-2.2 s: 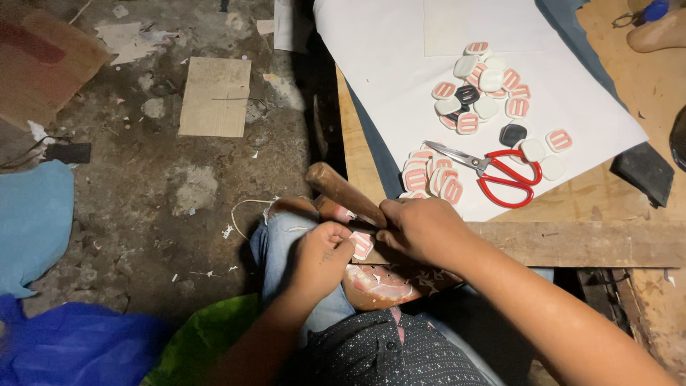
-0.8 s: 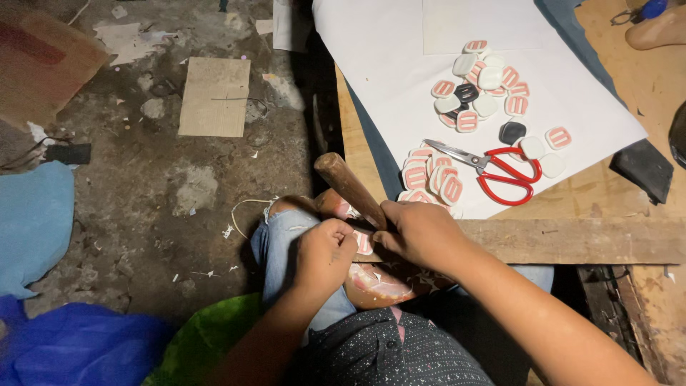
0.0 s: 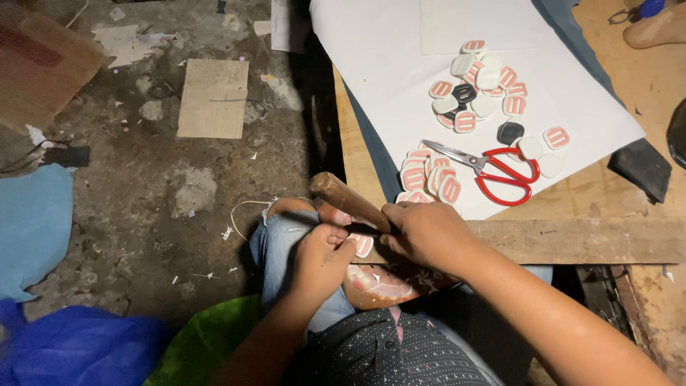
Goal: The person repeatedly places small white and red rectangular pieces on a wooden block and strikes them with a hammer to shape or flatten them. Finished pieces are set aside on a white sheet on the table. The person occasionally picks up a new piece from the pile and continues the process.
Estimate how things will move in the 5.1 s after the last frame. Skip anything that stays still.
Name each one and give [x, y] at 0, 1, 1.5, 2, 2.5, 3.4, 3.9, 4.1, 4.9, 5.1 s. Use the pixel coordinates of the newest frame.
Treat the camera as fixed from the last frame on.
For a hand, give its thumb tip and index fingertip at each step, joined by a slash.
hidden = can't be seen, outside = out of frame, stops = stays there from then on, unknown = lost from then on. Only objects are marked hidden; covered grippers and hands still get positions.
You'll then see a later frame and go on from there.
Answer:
wooden-handled hammer: [358, 207] [363, 206] [369, 211] [369, 210] [359, 198] [361, 198] [361, 201] [357, 211] [489, 243] [451, 268]
left hand: [351, 240]/[345, 234] [350, 238]/[348, 235] [349, 239]/[350, 235] [349, 238]/[347, 238] [350, 242]/[351, 239] [352, 242]/[354, 238] [353, 245]/[349, 238] [354, 246]/[352, 240] [358, 248]/[356, 239] [363, 247]/[349, 234]
right hand: [384, 241]/[394, 224] [384, 244]/[397, 231] [385, 248]/[393, 234] [385, 247]/[387, 228] [378, 240]/[393, 227] [381, 240]/[394, 226] [382, 239]/[397, 227] [381, 243]/[391, 228] [450, 233]/[450, 203] [446, 257]/[425, 225]

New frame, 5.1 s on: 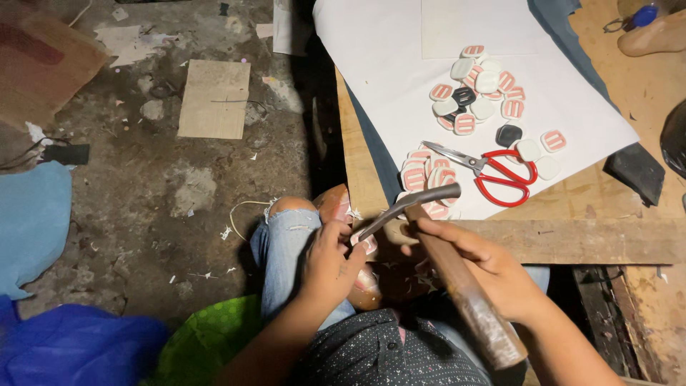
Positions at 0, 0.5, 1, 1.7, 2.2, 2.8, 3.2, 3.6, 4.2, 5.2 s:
wooden-handled hammer: [450, 268] [434, 236] [395, 248] [393, 253] [396, 254] [398, 258] [417, 255] [449, 256] stops
white and red buckle piece: [366, 243] [365, 242] [363, 241] [349, 242] [352, 246] [349, 244] [347, 235] [384, 240] [466, 135] [466, 135]
white and red buckle piece: hidden hidden [406, 204] [406, 204] [406, 204] [406, 204] [406, 204] [406, 204] [401, 205] [406, 161]
left hand: [363, 247]/[349, 234] [362, 247]/[348, 237] [364, 242]/[349, 234] [349, 243]/[348, 232] [354, 245]/[350, 236] [347, 244]/[347, 233] [342, 238]/[340, 225] [377, 242]/[380, 230] [382, 207]/[372, 188] [402, 166]/[389, 153]
right hand: [445, 257]/[425, 225] [429, 261]/[421, 220] [392, 264]/[391, 230] [389, 271]/[385, 238] [392, 276]/[388, 236] [394, 280]/[389, 245] [424, 279]/[418, 239] [441, 268]/[439, 231] [443, 196]/[456, 182] [437, 200]/[443, 173]

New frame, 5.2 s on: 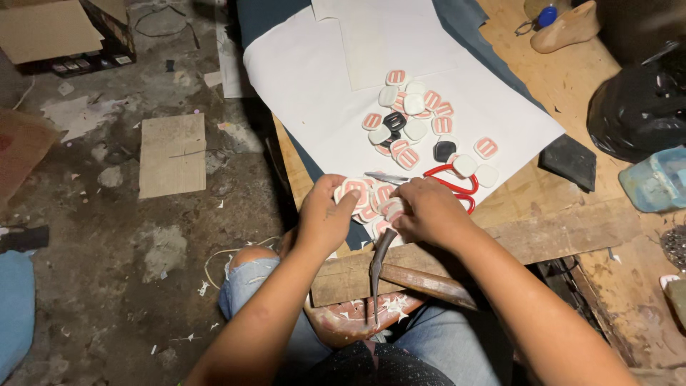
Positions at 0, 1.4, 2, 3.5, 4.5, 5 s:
wooden-handled hammer: [416, 281] [416, 281] [421, 274] [312, 229] stops
white and red buckle piece: [353, 194] [382, 186] stops
white and red buckle piece: [394, 209] [436, 191] [446, 188] stops
left hand: [356, 195]/[343, 184] [364, 259]/[355, 234] [325, 274]/[330, 260] [323, 275]/[325, 270] stops
right hand: [397, 221]/[397, 193] [429, 196]/[441, 189] [461, 307]/[444, 259] [340, 265]/[356, 247] stops

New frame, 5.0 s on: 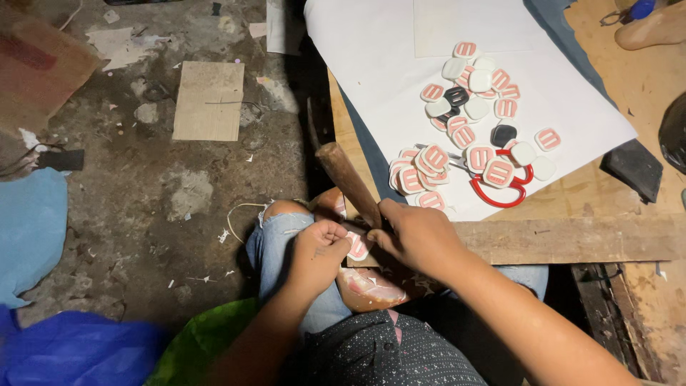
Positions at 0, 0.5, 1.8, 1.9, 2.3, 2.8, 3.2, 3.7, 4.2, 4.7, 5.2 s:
wooden-handled hammer: [356, 193] [353, 204] [360, 206] [359, 197] [360, 199] [363, 205] [345, 192] [355, 196] [359, 196] [363, 193] [355, 194]
right hand: [374, 235]/[388, 219] [378, 240]/[393, 222] [377, 244]/[395, 229] [374, 238]/[392, 223] [378, 241]/[395, 226] [379, 245]/[397, 231] [368, 232]/[381, 218] [377, 237]/[393, 223] [377, 238]/[393, 223] [374, 237]/[391, 222] [372, 236]/[387, 221]

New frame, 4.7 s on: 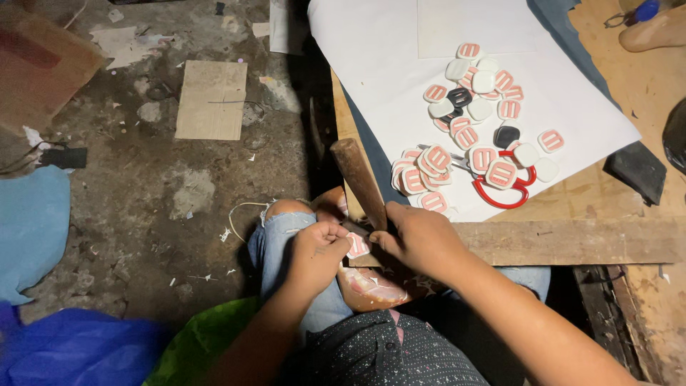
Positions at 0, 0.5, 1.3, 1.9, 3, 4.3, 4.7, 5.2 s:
wooden-handled hammer: [366, 193] [357, 193] [355, 204] [363, 210] [363, 199] [369, 194] [378, 214] [363, 192]
right hand: [376, 237]/[393, 223] [373, 236]/[389, 221] [380, 241]/[392, 225] [387, 244]/[402, 229] [381, 241]/[394, 227] [378, 242]/[394, 229] [385, 254]/[399, 241] [377, 239]/[393, 228]

